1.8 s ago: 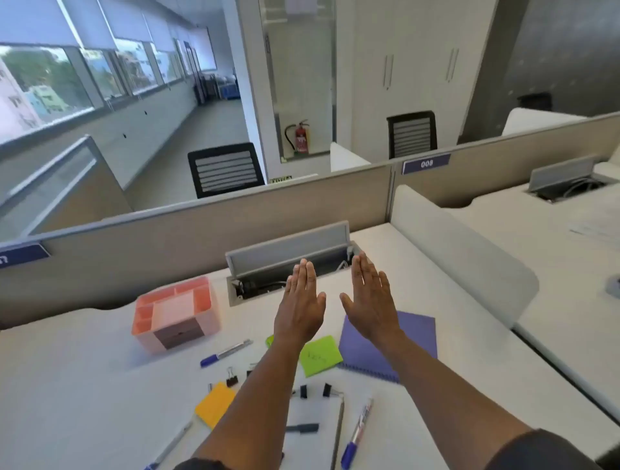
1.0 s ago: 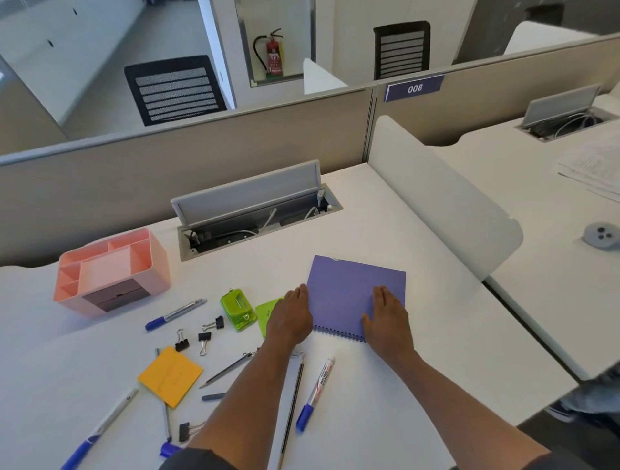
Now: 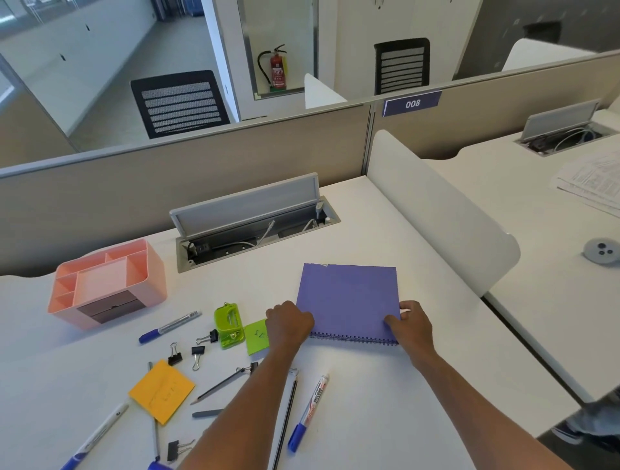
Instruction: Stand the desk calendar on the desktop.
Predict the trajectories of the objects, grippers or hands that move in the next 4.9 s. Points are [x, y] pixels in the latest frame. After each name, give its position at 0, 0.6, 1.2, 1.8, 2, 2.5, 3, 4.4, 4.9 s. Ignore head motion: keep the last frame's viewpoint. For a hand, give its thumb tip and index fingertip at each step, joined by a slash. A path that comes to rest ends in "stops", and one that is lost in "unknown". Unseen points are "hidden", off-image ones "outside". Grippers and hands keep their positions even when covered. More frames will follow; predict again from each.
purple spiral desk calendar: [349, 302] [347, 275] [341, 252] [331, 229] [329, 224] [326, 227] [343, 225] stops
left hand: [300, 320]/[296, 324] [306, 306]/[302, 294] [304, 258]/[301, 255] [291, 215]/[291, 242] [289, 210]/[292, 238] [281, 222]/[300, 232] [301, 227]/[316, 237] [308, 252]/[314, 253] [297, 259]/[298, 257]
right hand: [388, 319]/[397, 310] [390, 284]/[390, 271] [375, 230]/[384, 227] [369, 189]/[365, 212] [368, 198]/[365, 217] [362, 195]/[357, 222] [375, 189]/[362, 213] [379, 208]/[366, 226] [395, 225]/[397, 236]

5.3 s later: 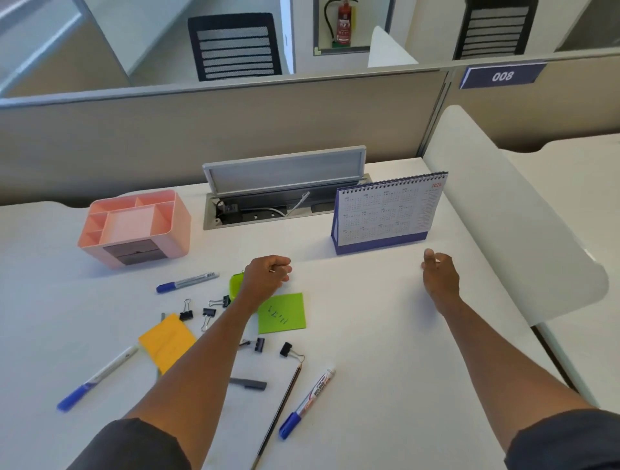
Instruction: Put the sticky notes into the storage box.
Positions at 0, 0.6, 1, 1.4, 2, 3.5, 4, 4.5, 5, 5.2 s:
green sticky note pad: [281, 313] [281, 313] [281, 313] [290, 310] [275, 280] [144, 187] [151, 196] [150, 198] [156, 197] [156, 197]
left hand: [282, 272]/[287, 266] [276, 321]/[275, 289] [278, 326]/[275, 294] [280, 316]/[279, 290] [259, 274]/[260, 270] [156, 265]/[130, 230] [160, 267]/[133, 231] [161, 270]/[132, 231] [156, 275]/[134, 235] [156, 291]/[153, 270]
right hand: [429, 250]/[432, 258] [350, 295]/[362, 283] [322, 308]/[331, 291] [320, 314]/[328, 296] [295, 283]/[287, 274] [154, 175]/[145, 175] [165, 188]/[156, 193] [153, 190]/[163, 181] [174, 226]/[181, 209] [189, 247]/[196, 228]

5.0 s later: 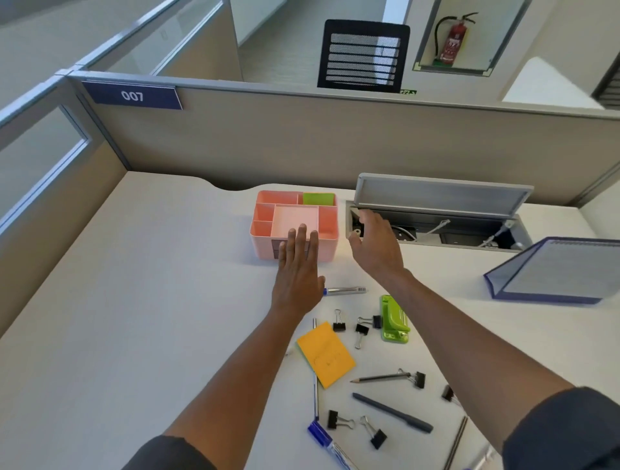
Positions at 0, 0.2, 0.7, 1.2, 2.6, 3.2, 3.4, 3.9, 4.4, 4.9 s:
orange sticky note pad: [325, 354] [325, 354] [325, 354] [338, 360] [336, 277] [351, 189] [331, 170] [316, 194] [312, 198] [317, 199]
left hand: [322, 280]/[313, 237] [325, 298]/[326, 276] [332, 340]/[323, 317] [337, 363]/[320, 315] [323, 272]/[318, 271] [314, 266]/[306, 226] [315, 269]/[306, 227] [314, 275]/[306, 230] stops
right hand: [354, 236]/[360, 220] [367, 261]/[373, 242] [364, 318]/[364, 295] [366, 350]/[363, 331] [364, 283]/[368, 275] [375, 184]/[373, 178] [348, 163]/[345, 159] [330, 186]/[329, 185] [325, 194]/[329, 190] [344, 194]/[349, 193]

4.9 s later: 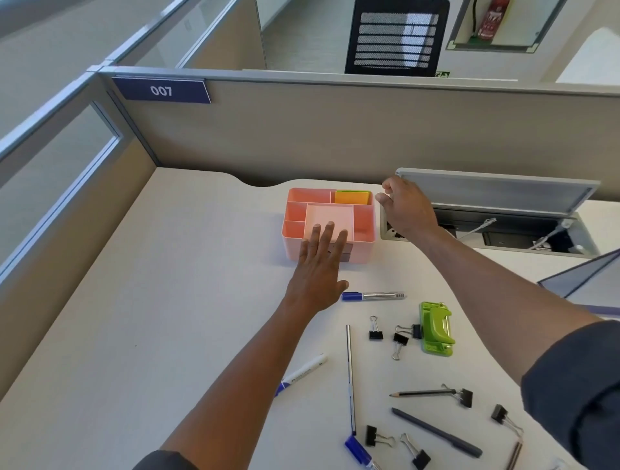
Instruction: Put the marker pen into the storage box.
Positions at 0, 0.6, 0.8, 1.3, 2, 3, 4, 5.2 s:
blue-capped marker pen: [300, 374] [300, 374] [300, 374] [300, 381] [329, 367] [351, 263] [327, 182] [328, 190]
left hand: [348, 280]/[343, 230] [323, 332]/[320, 310] [315, 341]/[309, 331] [295, 389]/[280, 372] [319, 366]/[316, 358] [342, 277]/[344, 277] [336, 266]/[330, 225] [338, 292]/[342, 268]
right hand: [383, 193]/[388, 192] [405, 289]/[402, 281] [390, 328]/[385, 321] [360, 375]/[357, 366] [349, 374]/[348, 368] [346, 263]/[353, 240] [331, 172]/[326, 167] [365, 243]/[366, 219]

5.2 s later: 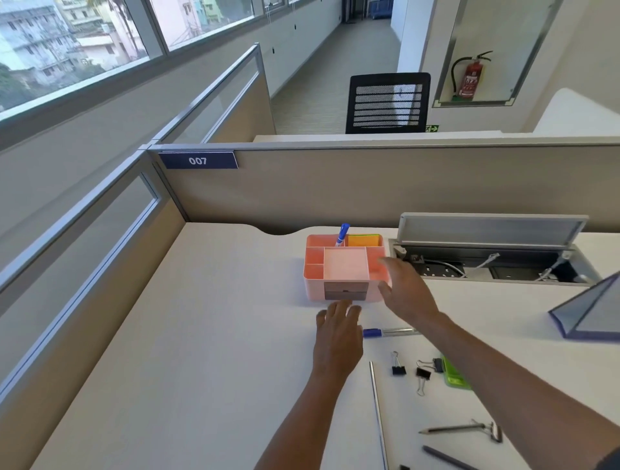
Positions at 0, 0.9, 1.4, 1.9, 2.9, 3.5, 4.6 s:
blue-capped marker pen: [390, 332] [387, 337] [377, 311] [379, 256] [344, 233] stops
left hand: [359, 329]/[361, 305] [362, 341]/[366, 334] [375, 313]/[369, 301] [352, 289]/[346, 262] [346, 302]/[340, 272] [344, 300]/[335, 266] outside
right hand: [380, 281]/[379, 259] [414, 352]/[404, 333] [390, 330]/[385, 307] [379, 245]/[380, 224] [343, 231]/[342, 230] [360, 234]/[362, 226] outside/[461, 455]

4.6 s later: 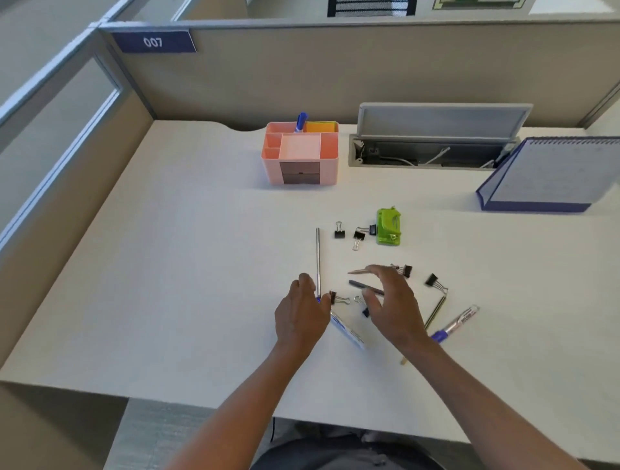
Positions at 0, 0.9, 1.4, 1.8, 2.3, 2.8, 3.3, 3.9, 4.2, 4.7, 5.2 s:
blue-capped marker pen: [345, 329] [327, 316] [341, 259] [339, 237] [329, 159] [298, 105] [292, 122] stops
left hand: [324, 292]/[312, 291] [339, 328]/[330, 338] [329, 277]/[331, 274] [322, 245]/[324, 238] [309, 192]/[301, 162] [299, 184]/[290, 151] [298, 184]/[290, 151] [298, 182]/[290, 150] [301, 186]/[293, 154] [340, 237]/[334, 206] [404, 303]/[410, 279]
right hand: [367, 292]/[368, 272] [363, 326]/[360, 313] [343, 267]/[346, 248] [344, 230]/[349, 208] [328, 137]/[334, 122] [298, 85]/[299, 77] [289, 109]/[291, 105] [305, 97]/[311, 92] [332, 119]/[334, 112] [366, 209]/[366, 194] [437, 294]/[440, 275]

